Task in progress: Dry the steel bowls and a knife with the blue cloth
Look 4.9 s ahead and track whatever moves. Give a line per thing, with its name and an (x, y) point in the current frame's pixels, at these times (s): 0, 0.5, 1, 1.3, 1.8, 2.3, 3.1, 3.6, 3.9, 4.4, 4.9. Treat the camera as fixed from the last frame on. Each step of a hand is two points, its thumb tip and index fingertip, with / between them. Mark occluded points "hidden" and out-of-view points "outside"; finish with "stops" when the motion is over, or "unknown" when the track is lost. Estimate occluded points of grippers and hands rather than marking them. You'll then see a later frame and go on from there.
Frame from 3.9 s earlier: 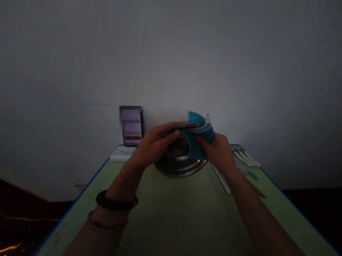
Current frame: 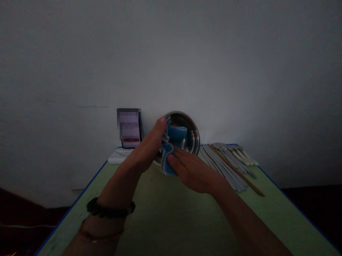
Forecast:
steel bowl: (178, 139) (185, 142) (180, 135) (174, 134) (174, 148) (176, 155) (180, 151) (175, 160) (178, 177) (179, 161) (179, 171)
blue cloth: (173, 146) (187, 138) (176, 145) (178, 146) (179, 142) (186, 148) (189, 154) (192, 161) (192, 164) (194, 156) (194, 159)
left hand: (163, 121)/(174, 120) (176, 122)/(185, 118) (172, 122)/(176, 115) (163, 118)/(169, 113) (165, 125)/(175, 124) (172, 132)/(182, 132) (172, 129)/(182, 126) (173, 144)/(170, 146) (173, 162)/(172, 164) (171, 151)/(170, 158) (175, 159)/(169, 167)
right hand: (169, 159)/(156, 147) (176, 152)/(179, 133) (176, 151)/(161, 141) (179, 155)/(169, 148) (194, 149)/(185, 149) (198, 149)/(195, 133) (188, 146)/(189, 145) (191, 154)/(191, 154) (192, 157)/(186, 156) (191, 149)/(192, 148) (192, 152)/(190, 153)

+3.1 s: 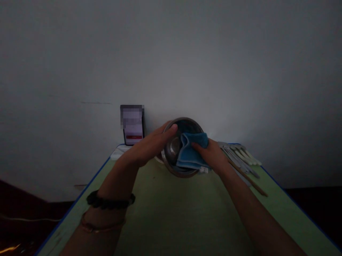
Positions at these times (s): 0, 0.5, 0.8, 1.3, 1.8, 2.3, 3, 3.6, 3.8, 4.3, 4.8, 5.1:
steel bowl: (183, 147) (178, 156) (181, 173) (183, 157) (183, 168) (187, 144) (186, 141) (185, 141) (182, 159) (182, 140) (181, 134) (177, 129)
blue cloth: (192, 151) (195, 158) (195, 160) (197, 154) (198, 156) (201, 147) (202, 143) (200, 144) (200, 155) (201, 142) (199, 139) (193, 136)
left hand: (177, 125)/(186, 122) (177, 140)/(174, 143) (177, 158)/(175, 161) (175, 148)/(173, 154) (179, 155)/(173, 164) (177, 140)/(175, 149) (175, 135)/(170, 147) (176, 133)/(172, 147) (179, 142)/(176, 150) (171, 130)/(170, 139) (165, 110)/(172, 109) (160, 113)/(163, 112)
right hand: (191, 143)/(193, 142) (195, 151)/(194, 152) (195, 154)/(189, 153) (194, 146)/(195, 146) (195, 149)/(194, 150) (202, 139)/(202, 139) (201, 134)/(201, 139) (201, 135)/(200, 137) (196, 145)/(195, 146) (200, 130)/(198, 130) (201, 123)/(200, 125) (196, 126)/(194, 126)

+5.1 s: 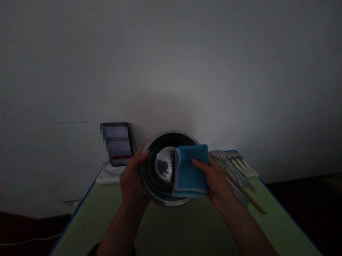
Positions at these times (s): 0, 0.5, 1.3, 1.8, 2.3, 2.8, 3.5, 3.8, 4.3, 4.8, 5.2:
steel bowl: (172, 169) (178, 182) (177, 178) (175, 164) (174, 197) (173, 167) (173, 172) (176, 162) (178, 178) (173, 162) (177, 172)
blue cloth: (191, 171) (198, 172) (198, 174) (187, 171) (194, 177) (188, 172) (193, 170) (190, 169) (195, 170) (186, 171) (193, 170)
left hand: (149, 153)/(153, 153) (166, 166)/(170, 148) (164, 174)/(169, 149) (162, 177)/(148, 156) unknown
right hand: (194, 160)/(191, 154) (197, 161)/(195, 158) (196, 165)/(195, 164) (191, 164)/(189, 158) (192, 169)/(189, 166) (189, 166)/(186, 161) (194, 163)/(191, 157) (192, 164)/(189, 159) (193, 166)/(193, 162) (187, 166)/(184, 161) (192, 167)/(191, 163)

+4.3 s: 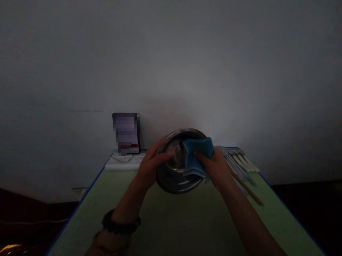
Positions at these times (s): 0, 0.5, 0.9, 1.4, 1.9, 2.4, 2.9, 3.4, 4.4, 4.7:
steel bowl: (181, 161) (178, 147) (180, 157) (179, 167) (191, 161) (180, 153) (192, 161) (181, 154) (189, 173) (188, 179)
blue cloth: (197, 156) (188, 157) (195, 157) (212, 144) (196, 152) (178, 162) (192, 155) (177, 166) (192, 193) (193, 199)
left hand: (173, 154)/(178, 134) (166, 144)/(161, 129) (171, 148)/(174, 133) (175, 146)/(183, 140) (181, 143)/(189, 139) (164, 135)/(169, 134) (176, 141)/(180, 137) (164, 136)/(170, 131) (184, 147)/(190, 143) (185, 149)/(192, 147)
right hand: (195, 152)/(195, 150) (190, 152)/(187, 149) (194, 153)/(193, 151) (214, 141)/(215, 141) unknown

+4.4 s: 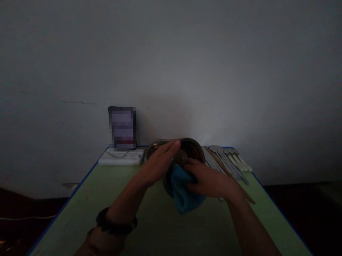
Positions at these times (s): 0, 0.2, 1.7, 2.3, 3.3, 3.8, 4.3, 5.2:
steel bowl: (184, 169) (183, 174) hidden (172, 161) (178, 171) (187, 155) (179, 156) (169, 176)
blue cloth: (186, 189) (187, 195) (185, 184) (185, 171) (189, 160) (199, 160) (203, 154) (207, 160)
right hand: (189, 186)/(182, 178) (188, 183)/(182, 168) (187, 169)/(195, 158) (192, 153)/(195, 163) (189, 150)/(191, 154) (195, 151)/(192, 153) (206, 145)/(199, 150) (217, 143)/(202, 147)

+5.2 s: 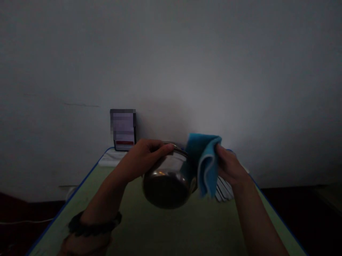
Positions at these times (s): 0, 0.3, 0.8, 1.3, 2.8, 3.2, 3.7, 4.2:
steel bowl: (169, 176) (169, 173) (177, 161) (175, 152) (185, 173) (173, 180) (187, 144) (185, 146)
blue cloth: (205, 161) (185, 172) (201, 163) (205, 157) (215, 168) (195, 170) (209, 154) hidden
left hand: (173, 148)/(164, 162) (177, 145)/(169, 159) (168, 139)/(172, 149) (157, 130)/(160, 147) (176, 149)/(179, 165) (182, 147)/(179, 166) (164, 138)/(166, 157) (174, 141)/(174, 160)
right hand: (214, 144)/(200, 148) (187, 150)/(184, 157) (203, 142)/(198, 152) (204, 141)/(192, 147) (206, 146)/(202, 150) (194, 147)/(190, 153) (206, 143)/(196, 139) unknown

